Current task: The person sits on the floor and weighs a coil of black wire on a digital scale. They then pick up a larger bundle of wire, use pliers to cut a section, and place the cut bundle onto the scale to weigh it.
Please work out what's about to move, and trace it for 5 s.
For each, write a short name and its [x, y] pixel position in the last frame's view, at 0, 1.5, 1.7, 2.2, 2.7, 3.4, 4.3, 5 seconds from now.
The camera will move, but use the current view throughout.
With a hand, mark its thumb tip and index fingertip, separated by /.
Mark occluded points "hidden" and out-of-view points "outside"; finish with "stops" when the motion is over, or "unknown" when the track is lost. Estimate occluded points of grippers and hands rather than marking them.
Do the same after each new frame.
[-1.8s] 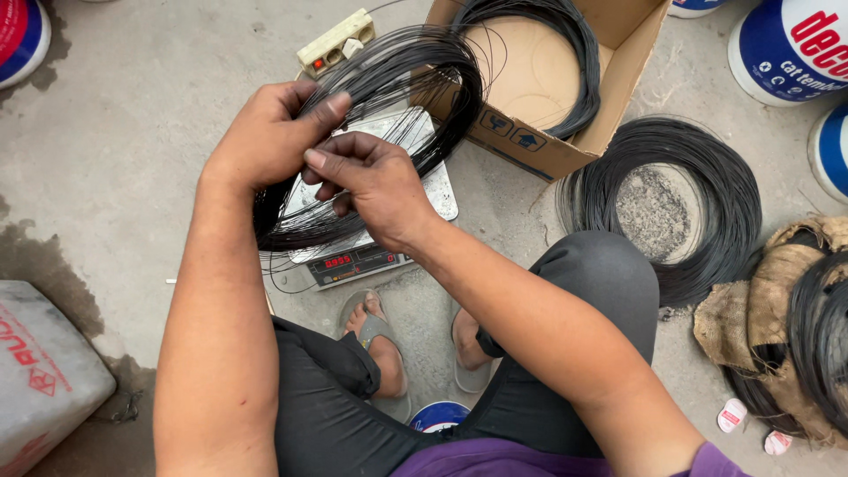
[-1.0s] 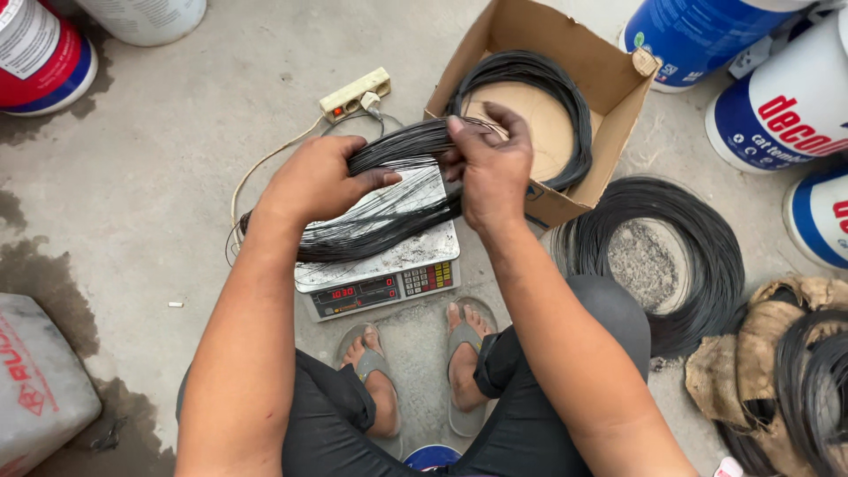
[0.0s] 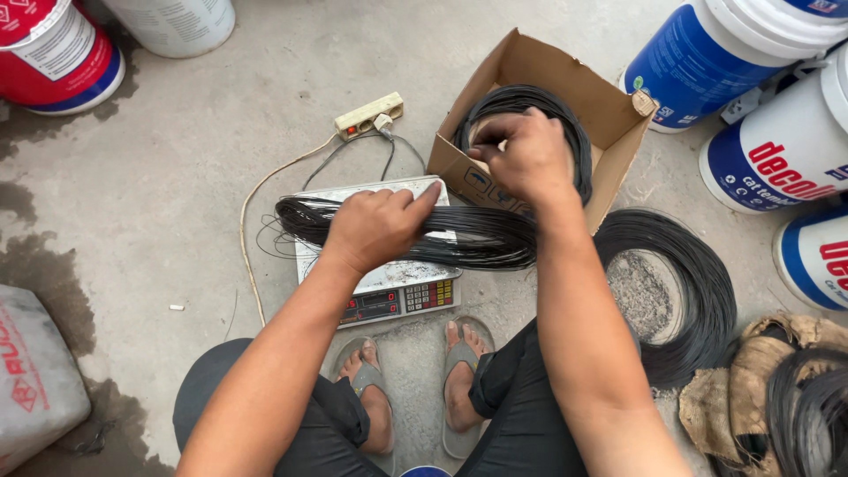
coil of black wire: [408, 232] [409, 206] [396, 202] [400, 220] [399, 213] [411, 207] [398, 209] [426, 202]
left hand: [418, 215]/[432, 188] [408, 199]/[400, 172] [374, 177]/[374, 156] [409, 194]/[411, 182] [403, 213]/[404, 169] [419, 195]/[428, 165] [408, 216]/[410, 162] [359, 193]/[365, 172]
right hand: [475, 146]/[474, 141] [408, 200]/[406, 213] [415, 214]/[404, 212] [440, 184]/[439, 182] [412, 202]/[424, 202] [419, 176]/[434, 180] [421, 190]/[413, 183] [483, 164]/[492, 156]

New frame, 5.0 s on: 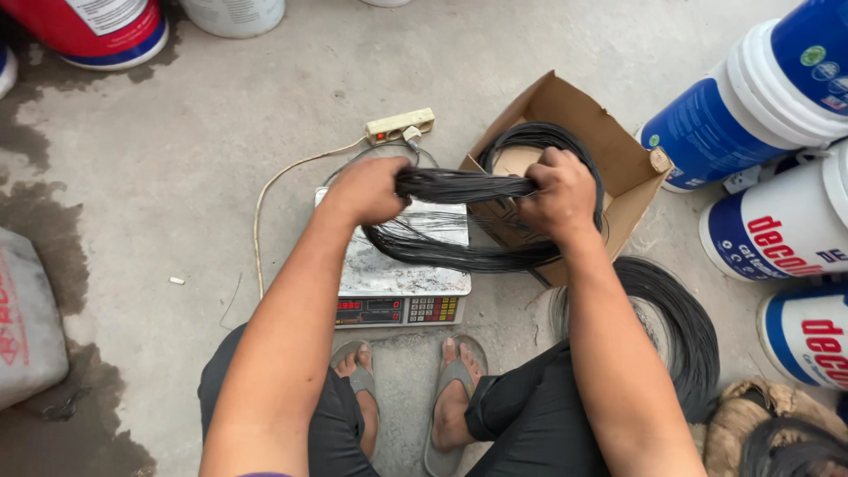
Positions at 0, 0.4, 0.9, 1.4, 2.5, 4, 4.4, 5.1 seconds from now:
coil of black wire: [464, 220] [463, 211] [442, 214] [437, 218] [455, 224] [470, 230] [463, 230] [473, 243]
left hand: [405, 200]/[411, 181] [437, 184]/[433, 168] [424, 179]/[423, 171] [429, 184]/[431, 174] [429, 195]/[442, 187] [450, 200]/[459, 196] [438, 195]/[450, 183] [475, 215]/[493, 198]
right hand: [522, 193]/[533, 188] [535, 202]/[544, 165] [533, 188]/[535, 178] [533, 200]/[535, 194] [433, 212]/[439, 204] [461, 250]/[481, 213] [451, 236]/[446, 225] [504, 186]/[505, 177]

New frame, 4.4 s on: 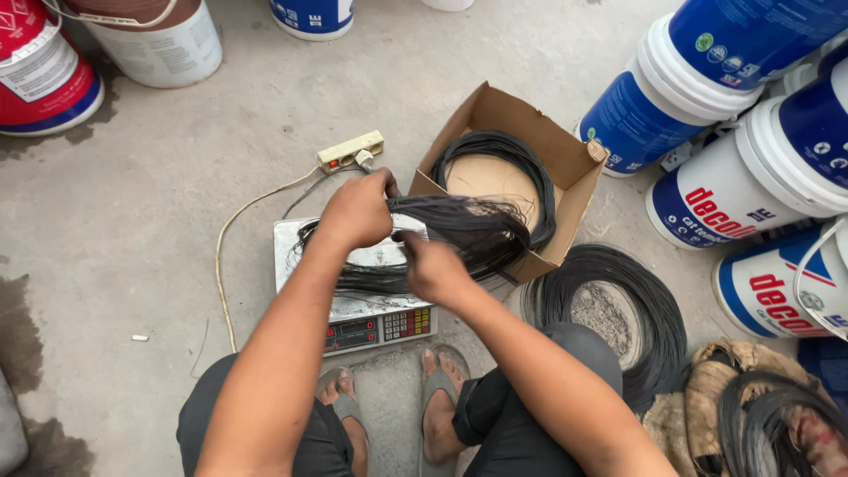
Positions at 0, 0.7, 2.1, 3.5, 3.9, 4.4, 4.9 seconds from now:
coil of black wire: [413, 244] [423, 255] [433, 257] [428, 260] [440, 240] [439, 245] [445, 252]
left hand: [382, 213]/[393, 201] [419, 228]/[433, 209] [423, 239]/[426, 215] [431, 261]/[427, 234] [414, 224]/[410, 202] [418, 198]/[415, 212] [427, 206]/[425, 224]
right hand: [404, 251]/[399, 241] [443, 197]/[443, 188] [440, 193]/[446, 185] [451, 194]/[445, 188] [426, 242]/[426, 228] [433, 239]/[428, 236] [426, 230]/[428, 210]

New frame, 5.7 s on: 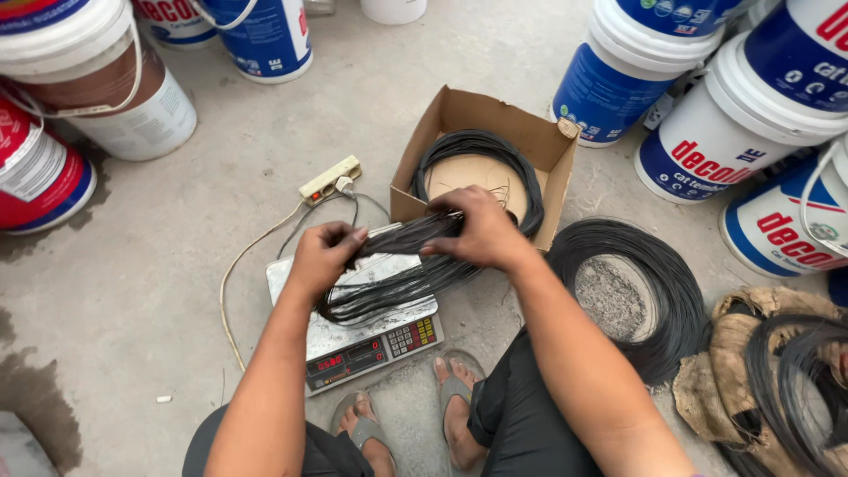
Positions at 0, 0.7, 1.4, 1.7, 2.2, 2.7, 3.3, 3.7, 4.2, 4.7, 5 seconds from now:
coil of black wire: [417, 265] [381, 263] [325, 277] [334, 256] [373, 255] [370, 253] [362, 260] [356, 264] [363, 254] stops
left hand: [365, 234]/[366, 241] [283, 232]/[290, 246] [343, 260]/[336, 242] [313, 239]/[305, 225] [325, 258]/[287, 199] [330, 240]/[318, 207] [337, 246]/[335, 232] [353, 246]/[343, 244] [345, 242]/[333, 241] [308, 245]/[298, 242] [307, 238]/[295, 228]
right hand: [426, 253]/[429, 212] [469, 269]/[486, 182] [386, 249]/[390, 220] [417, 259]/[412, 194] [429, 210]/[431, 199] [434, 213]/[427, 201] [447, 222]/[439, 213] [418, 212]/[420, 212] [410, 250]/[423, 208] [432, 235]/[456, 216] [409, 241]/[432, 232]

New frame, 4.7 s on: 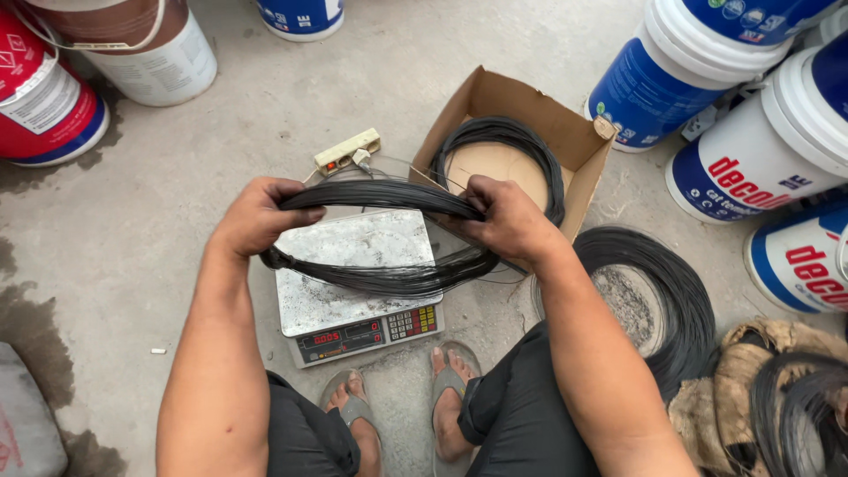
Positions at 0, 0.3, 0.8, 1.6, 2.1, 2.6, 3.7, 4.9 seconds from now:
coil of black wire: [382, 238] [380, 241] [351, 245] [360, 253] [353, 256] [356, 258] [358, 249] [373, 257]
left hand: [325, 219]/[316, 215] [325, 212]/[313, 199] [346, 217]/[349, 200] [378, 222]/[378, 205] [381, 218]/[381, 210] [386, 217]/[381, 222] [377, 201]/[383, 197] [413, 219]/[404, 209]
right hand: [457, 225]/[486, 209] [431, 228]/[457, 222] [411, 239]/[430, 227] [420, 189]/[439, 203] [359, 165]/[349, 173] [356, 188]/[348, 180] [363, 255]/[382, 204] [430, 167]/[423, 167]

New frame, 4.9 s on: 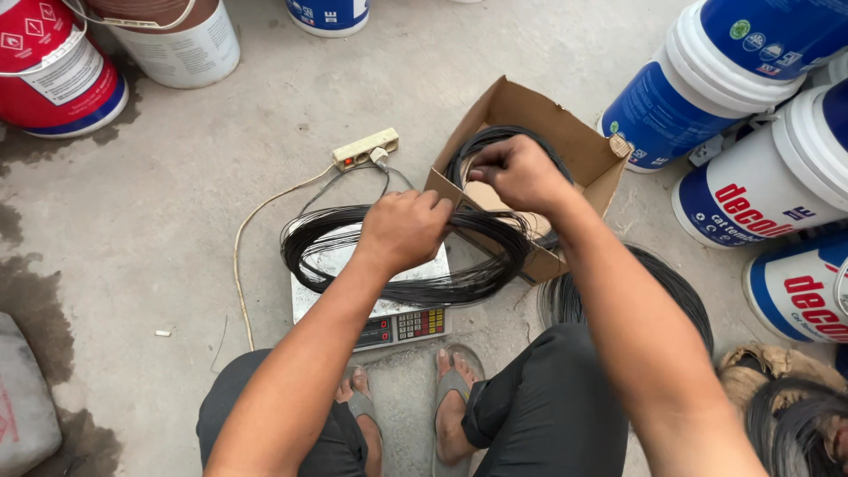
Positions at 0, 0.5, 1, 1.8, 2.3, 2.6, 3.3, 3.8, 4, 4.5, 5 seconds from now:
coil of black wire: [405, 254] [401, 244] [402, 252] [405, 239] [408, 239] [409, 247] [418, 244] [394, 247] [393, 241] [364, 236] [381, 240]
left hand: [448, 221]/[440, 211] [441, 215]/[431, 199] [440, 230]/[438, 208] [451, 205]/[447, 184] [446, 208]/[445, 194] [443, 225]/[451, 203] [463, 218]/[464, 198] [393, 224]/[400, 200] [354, 219]/[360, 181] [386, 209]/[406, 183] [372, 219]/[379, 192]
right hand: [470, 172]/[463, 171] [469, 215]/[474, 222] [467, 229]/[467, 234] [443, 260]/[439, 234] [458, 229]/[450, 228] [450, 212]/[453, 207] [486, 257]/[491, 189] [473, 250]/[476, 210] [487, 279]/[492, 188] [437, 273]/[460, 202] [453, 233]/[450, 210]

